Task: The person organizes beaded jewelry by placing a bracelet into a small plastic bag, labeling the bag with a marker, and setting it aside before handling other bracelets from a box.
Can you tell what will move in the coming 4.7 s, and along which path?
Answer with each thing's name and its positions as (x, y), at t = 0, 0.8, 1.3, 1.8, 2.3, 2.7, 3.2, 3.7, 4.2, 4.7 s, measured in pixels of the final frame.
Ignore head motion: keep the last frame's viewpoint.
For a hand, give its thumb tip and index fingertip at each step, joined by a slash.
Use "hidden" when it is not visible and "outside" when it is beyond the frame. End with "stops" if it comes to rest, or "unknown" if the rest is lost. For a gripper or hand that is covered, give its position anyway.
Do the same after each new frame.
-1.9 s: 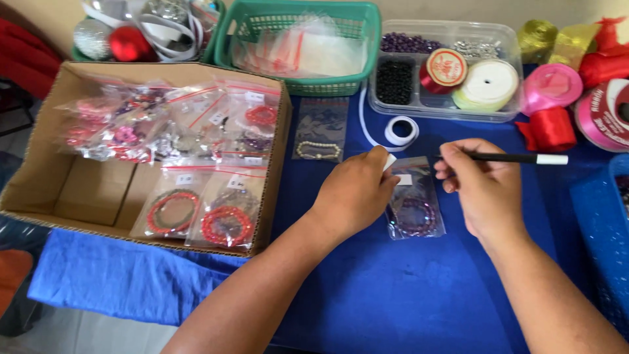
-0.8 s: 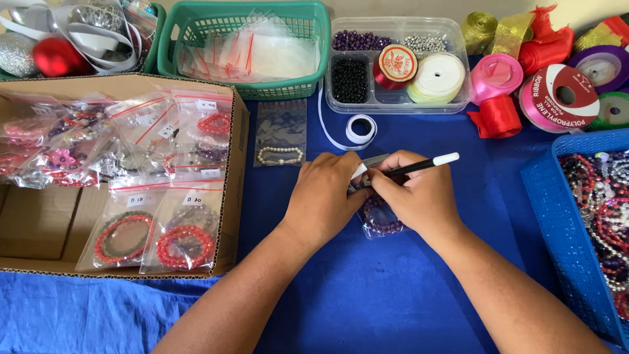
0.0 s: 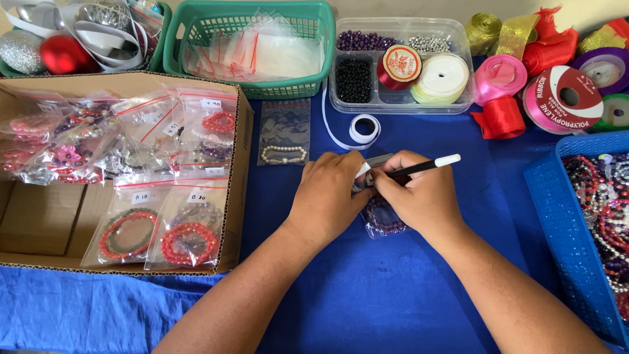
black marker with white end: (415, 168) (422, 164) (422, 166) (419, 165) (448, 150) (450, 146) (433, 151) (444, 129) (439, 124) (439, 124)
white marker cap: (363, 170) (368, 170) (367, 170) (366, 169) (368, 161) (369, 166) (373, 170) (401, 116) stops
left hand: (369, 194)/(359, 175) (373, 193)/(366, 173) (374, 194)/(366, 174) (375, 193)/(366, 174) (383, 170)/(368, 167) (375, 176)/(371, 160) (380, 178)/(378, 163) (364, 184)/(346, 160) (361, 182)/(348, 170) (372, 179)/(366, 161)
right hand: (376, 173)/(382, 177) (381, 169)/(387, 174) (380, 169)/(387, 174) (380, 166)/(387, 172) (399, 153)/(403, 162) (408, 141)/(409, 155) (383, 156)/(389, 167) (441, 121)/(414, 131) (386, 174)/(385, 154) (384, 178)/(383, 138)

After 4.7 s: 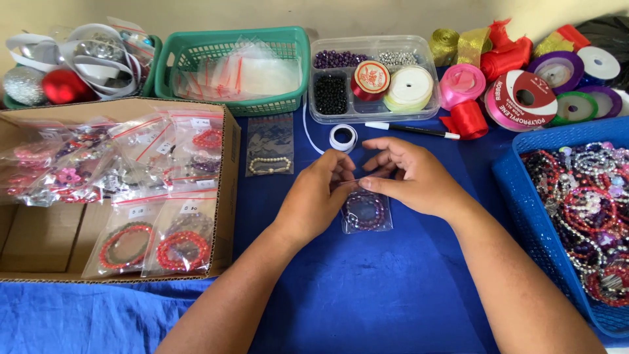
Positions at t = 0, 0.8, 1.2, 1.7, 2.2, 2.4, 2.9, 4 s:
clear bag with purple bead bracelet: (366, 205) (264, 189) (131, 223) (133, 234) (148, 228) (142, 227) (147, 209) (130, 242)
clear bag with white pearl bracelet: (270, 145) (270, 145) (270, 145) (270, 145) (270, 145) (270, 145) (270, 145) (350, 210)
left hand: (355, 185)/(348, 168) (246, 215)/(210, 165) (99, 246)/(48, 213) (116, 253)/(96, 253) (126, 252)/(119, 252) (136, 253)/(117, 254) (119, 233)/(112, 237) (333, 163)/(329, 148)
right hand: (366, 184)/(363, 147) (289, 154)/(285, 139) (134, 194)/(129, 178) (125, 214)/(113, 196) (141, 240)/(143, 224) (135, 236)/(139, 219) (169, 241)/(167, 219) (358, 195)/(361, 185)

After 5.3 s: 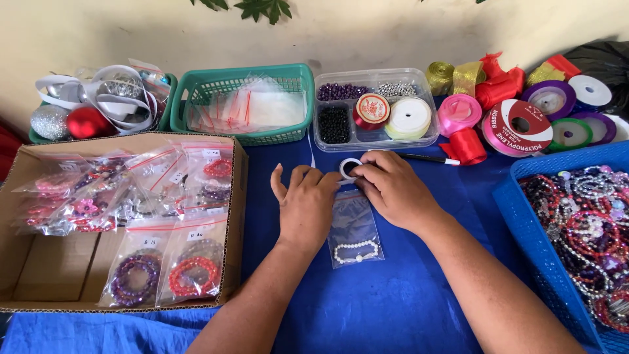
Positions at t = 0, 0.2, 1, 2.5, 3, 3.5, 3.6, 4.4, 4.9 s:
black marker with white end: (423, 157) (423, 157) (423, 157) (423, 157) (423, 157) (423, 157) (423, 157) (423, 157) (407, 156)
small white label: hidden hidden hidden hidden hidden (357, 181) (357, 190) (344, 209) (342, 205)
left hand: (332, 190)/(334, 184) (325, 188)/(329, 183) (330, 190)/(325, 160) (333, 192)/(339, 186) (334, 193)/(343, 185) (327, 186)/(329, 176) (327, 184)/(323, 177) (333, 203)/(326, 204) (338, 206)/(326, 206)
right hand: (360, 184)/(356, 172) (359, 188)/(355, 174) (359, 192)/(356, 180) (349, 196)/(357, 174) (348, 196)/(354, 179) (361, 185)/(362, 177) (360, 189)/(360, 182) (350, 216)/(349, 206) (403, 166)/(409, 159)

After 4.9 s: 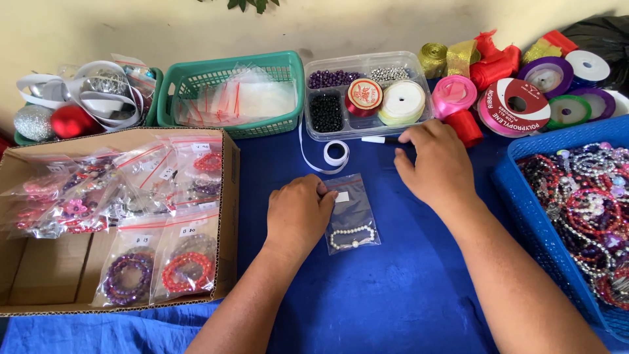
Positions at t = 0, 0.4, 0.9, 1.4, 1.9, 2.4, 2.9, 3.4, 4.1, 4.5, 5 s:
clear bag with white pearl bracelet: (350, 214) (350, 214) (350, 214) (350, 214) (350, 214) (350, 214) (333, 210) (349, 202) (351, 200) (350, 196) (357, 191)
black marker with white end: (403, 142) (399, 148) (396, 148) (395, 154) (378, 156) (387, 167) (394, 158) (405, 158) (404, 160) (407, 161) (408, 166)
white marker cap: (374, 140) (372, 145) (364, 150) (335, 178) (321, 170) (301, 171) (282, 172) (280, 167) (280, 170) (279, 167) (286, 167)
left hand: (333, 194)/(321, 195) (333, 193)/(320, 196) (333, 186)/(321, 193) (343, 191)/(332, 173) (326, 176)/(314, 176) (304, 193)/(306, 184) (333, 209)/(320, 191) (347, 206)/(328, 181) (348, 205)/(329, 183) (347, 204)/(328, 180) (350, 204)/(331, 178)
right hand: (398, 151)/(404, 144) (394, 154)/(402, 141) (398, 156)/(398, 145) (373, 165)/(369, 154) (371, 154)/(375, 138) (367, 149)/(364, 146) (376, 138)/(383, 122) (364, 160)/(362, 155) (366, 160)/(363, 159) (367, 161)/(365, 161) (369, 169)/(369, 166)

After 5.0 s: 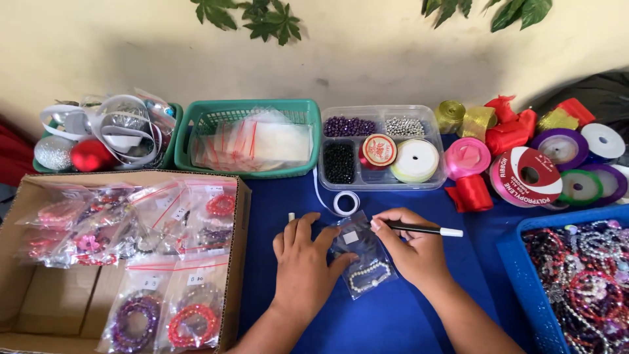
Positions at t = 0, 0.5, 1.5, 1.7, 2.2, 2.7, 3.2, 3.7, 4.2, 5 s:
black marker with white end: (415, 228) (399, 221) (414, 220) (401, 222) (389, 232) (387, 233) (396, 231) (393, 230) (394, 228) (390, 212)
right hand: (375, 223)/(375, 220) (360, 224)/(361, 221) (372, 222)/(374, 221) (364, 226)/(367, 227) (356, 238)/(358, 238) (355, 239)/(358, 238) (361, 235)/(364, 234) (361, 234)/(365, 234) (363, 233)/(366, 234) (410, 205)/(402, 185)

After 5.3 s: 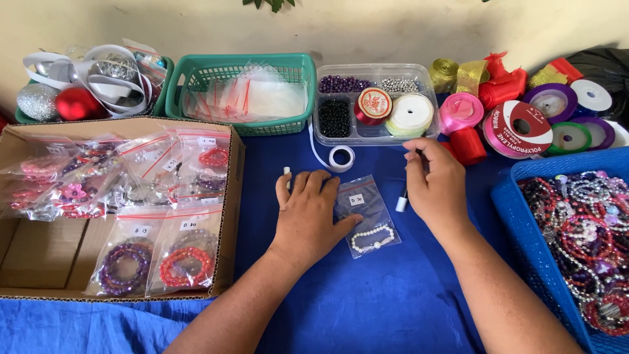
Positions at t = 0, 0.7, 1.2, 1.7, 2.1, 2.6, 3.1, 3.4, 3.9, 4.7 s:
clear bag with white pearl bracelet: (366, 216) (366, 216) (366, 216) (366, 216) (366, 216) (369, 217) (369, 218) (367, 211) (361, 202) (361, 204)
black marker with white end: (407, 181) (398, 163) (372, 175) (377, 180) (385, 161) (409, 162) stops
white marker cap: (287, 175) (305, 172) (327, 176) (343, 180) (351, 160) (371, 151) stops
small white label: (357, 200) (357, 200) (357, 200) (357, 200) (357, 200) (357, 200) (363, 199) (362, 193) (366, 186) (363, 181)
left hand: (358, 220)/(335, 181) (300, 178)/(291, 178) (321, 181)/(315, 178) (328, 189)/(337, 174) (339, 186)/(323, 168) (347, 199)/(337, 181) (342, 194)/(341, 189) (350, 192)/(337, 169) (349, 187)/(339, 159) (335, 190)/(330, 171)
right hand: (412, 152)/(409, 144) (390, 164)/(387, 146) (369, 183)/(362, 172) (375, 189)/(363, 174) (381, 174)/(372, 160) (372, 189)/(381, 170) (370, 199)/(372, 172) (370, 184)/(371, 164) (359, 198)/(366, 185) (375, 180)/(375, 177)

